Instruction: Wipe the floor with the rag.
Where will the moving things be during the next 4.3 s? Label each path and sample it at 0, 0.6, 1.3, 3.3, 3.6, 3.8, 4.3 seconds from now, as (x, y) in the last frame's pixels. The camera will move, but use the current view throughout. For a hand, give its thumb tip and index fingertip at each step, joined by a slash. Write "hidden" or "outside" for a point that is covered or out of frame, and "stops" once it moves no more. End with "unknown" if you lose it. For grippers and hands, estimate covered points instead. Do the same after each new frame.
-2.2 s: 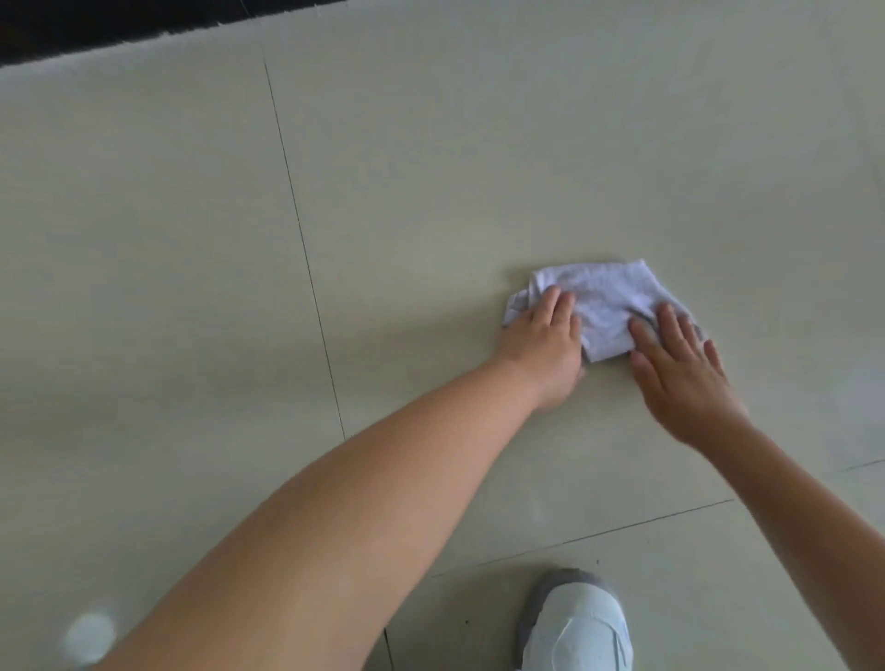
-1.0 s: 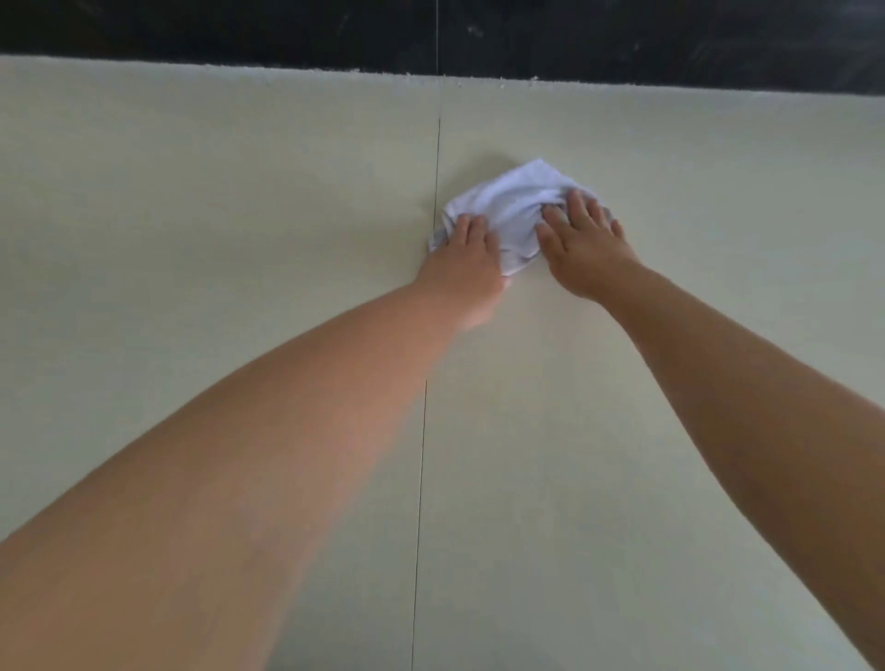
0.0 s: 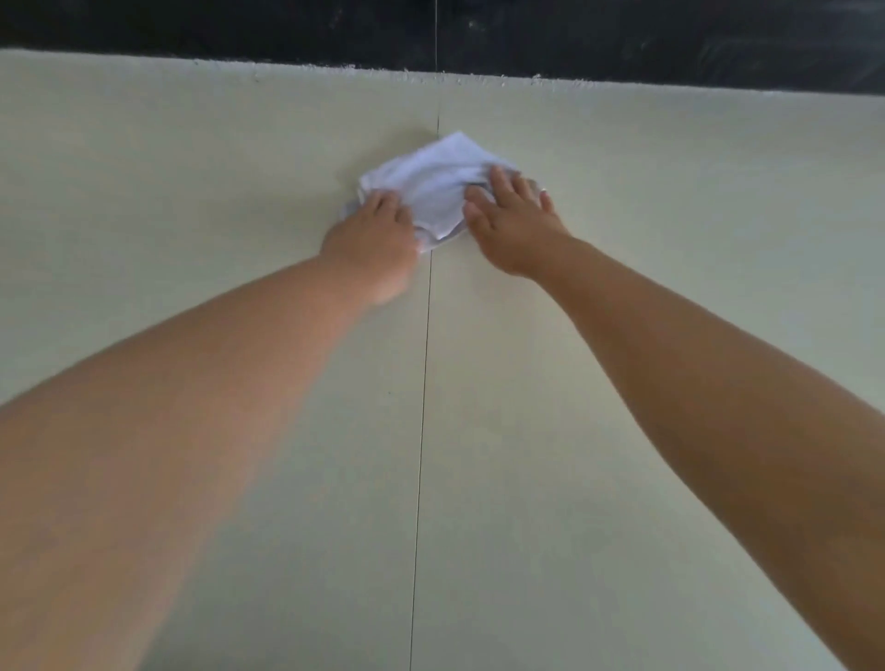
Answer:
pale lavender rag: (440, 190) (538, 500) (416, 419) (688, 562) (706, 547) (743, 493) (830, 333)
left hand: (404, 232)/(396, 203) (481, 531)/(475, 471) (361, 499)/(331, 460) (627, 575)/(643, 538) (648, 556)/(644, 523) (693, 501)/(704, 455) (788, 357)/(778, 320)
right hand: (470, 205)/(468, 180) (606, 608)/(576, 501) (439, 473)/(453, 416) outside/(708, 608) (688, 650)/(719, 586) (739, 570)/(766, 516) (849, 372)/(865, 330)

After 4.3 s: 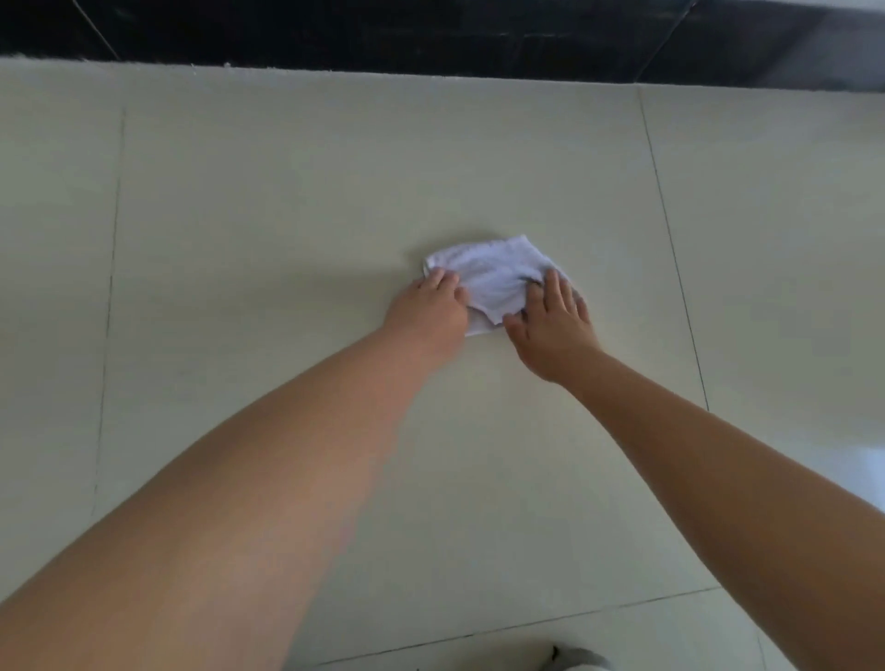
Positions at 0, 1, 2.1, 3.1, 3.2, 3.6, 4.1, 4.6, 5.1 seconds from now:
pale lavender rag: (495, 279) (441, 203) (245, 187) (270, 260) (194, 293) (287, 423) (494, 380) (340, 400) (583, 352)
left hand: (455, 304)/(461, 274) (409, 240)/(405, 216) (214, 231)/(203, 218) (227, 317)/(217, 269) (142, 363)/(131, 311) (226, 533)/(207, 497) (449, 416)/(445, 366) (284, 480)/(264, 461) (549, 368)/(551, 332)
right hand: (508, 311)/(533, 276) (468, 208)/(472, 188) (275, 198)/(280, 167) (309, 265)/(308, 238) (229, 305)/(232, 271) (326, 470)/(345, 446) (528, 415)/(524, 373) (373, 431)/(378, 388) (613, 368)/(621, 337)

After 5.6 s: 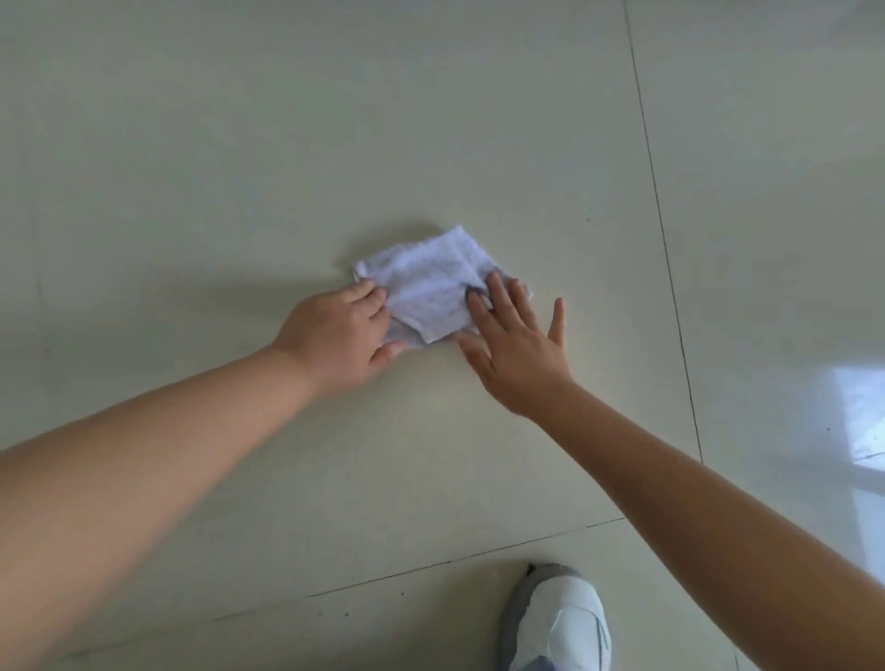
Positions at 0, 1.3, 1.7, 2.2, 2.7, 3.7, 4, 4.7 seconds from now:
pale lavender rag: (433, 285) (643, 372) (727, 255) (476, 180) (507, 285) (388, 187) (406, 292) (777, 286)
left hand: (385, 350)/(348, 340) (597, 389)/(621, 352) (692, 282)/(676, 238) (448, 233)/(420, 210) (509, 346)/(456, 344) (362, 230)/(339, 219) (409, 361)/(375, 361) (747, 298)/(736, 258)
right hand: (455, 332)/(469, 286) (668, 430)/(678, 373) (742, 294)/(751, 252) (505, 191)/(481, 159) (560, 316)/(535, 288) (422, 196)/(399, 162) (438, 294)/(406, 260) (806, 316)/(790, 287)

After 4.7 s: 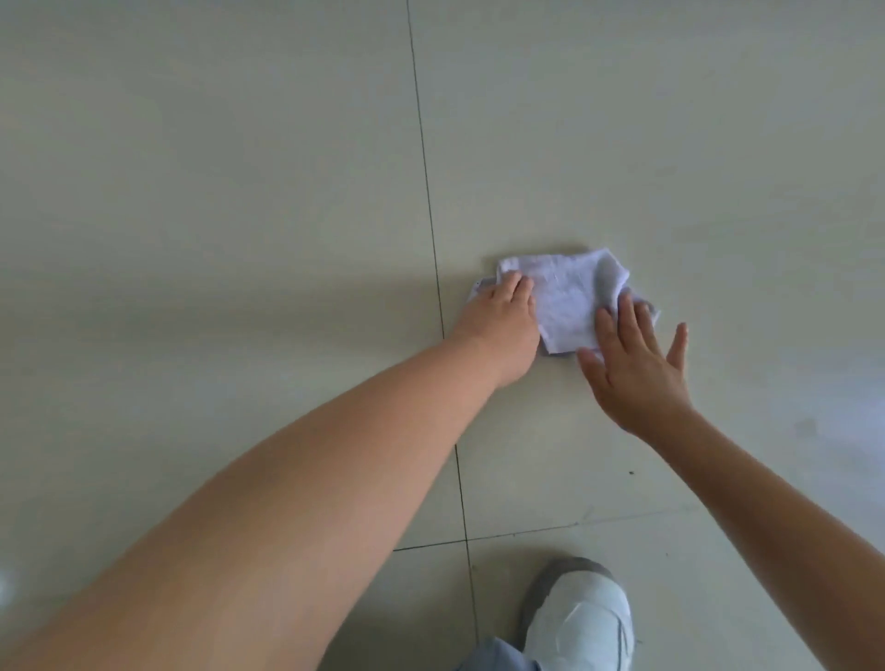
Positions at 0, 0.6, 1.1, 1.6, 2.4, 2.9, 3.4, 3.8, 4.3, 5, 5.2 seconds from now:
pale lavender rag: (566, 300) (556, 379) (648, 243) (526, 353) (661, 320) (747, 197) (509, 176) (731, 210) (628, 42) (571, 176) (618, 191)
left hand: (527, 313)/(530, 267) (496, 402)/(515, 364) (606, 271)/(600, 242) (477, 385)/(493, 332) (602, 349)/(625, 301) (715, 226)/(714, 186) (484, 230)/(439, 229) (693, 249)/(678, 193) (584, 79)/(579, 48) (538, 199)/(506, 169) (578, 226)/(563, 182)
right hand: (575, 336)/(599, 303) (585, 420)/(588, 374) (672, 274)/(677, 244) (545, 407)/(565, 353) (682, 351)/(705, 323) (776, 212)/(769, 202) (546, 175)/(549, 134) (753, 240)/(774, 206) (660, 50)/(673, 14) (628, 212)/(607, 178) (661, 223)/(664, 184)

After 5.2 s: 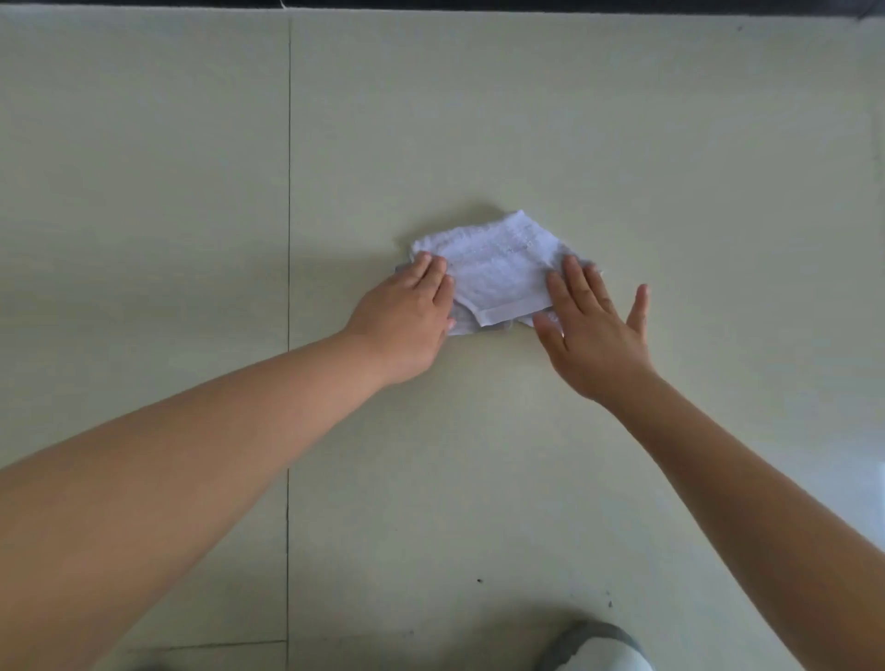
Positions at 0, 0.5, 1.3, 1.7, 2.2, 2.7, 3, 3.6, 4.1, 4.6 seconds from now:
pale lavender rag: (498, 270) (353, 331) (511, 353) (326, 427) (573, 501) (592, 516) (710, 437) (578, 400) (568, 398) (694, 343)
left hand: (448, 304)/(444, 252) (299, 390)/(275, 396) (460, 386)/(467, 336) (255, 490)/(228, 476) (508, 536)/(485, 549) (536, 542)/(514, 572) (658, 456)/(628, 467) (517, 373)/(527, 354) (516, 376)/(527, 349) (643, 357)/(635, 324)
right hand: (537, 310)/(553, 263) (385, 361)/(380, 313) (544, 377)/(553, 330) (361, 460)/(363, 395) (626, 559)/(619, 520) (627, 589)/(629, 569) (744, 481)/(744, 447) (605, 490)/(606, 431) (587, 469)/(591, 445) (755, 389)/(733, 376)

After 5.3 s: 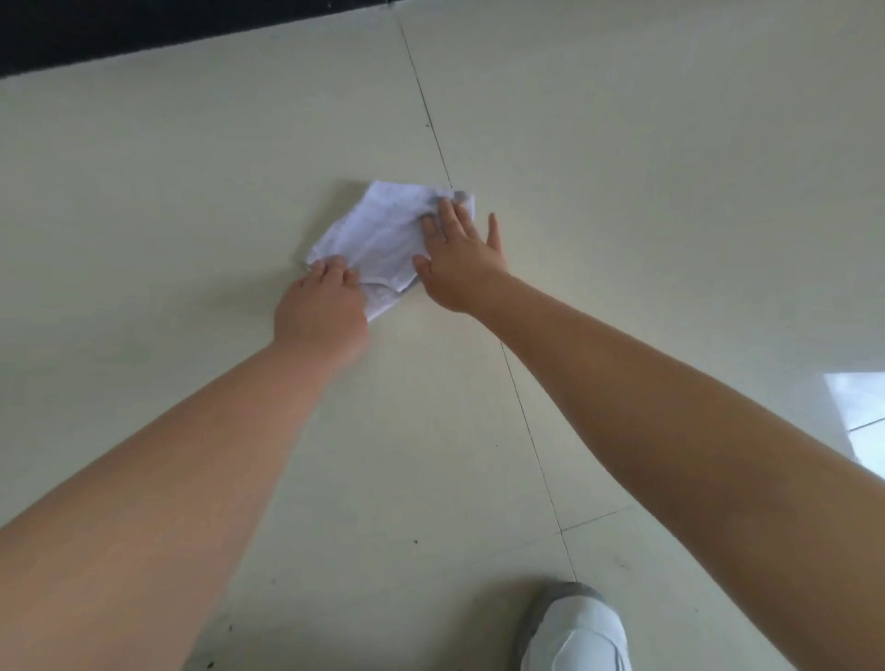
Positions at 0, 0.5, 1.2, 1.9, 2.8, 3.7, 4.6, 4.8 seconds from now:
pale lavender rag: (390, 242) (497, 433) (433, 321) (700, 285) (570, 100) (431, 259) hidden hidden
left hand: (348, 295)/(343, 267) (417, 489)/(412, 475) (380, 395)/(366, 376) (648, 315)/(652, 275) (528, 140)/(532, 100) unknown
right hand: (421, 250)/(432, 206) (516, 475)/(543, 420) (451, 339)/(478, 289) (711, 315)/(746, 285) (591, 119)/(617, 76) (464, 334)/(476, 316) unknown

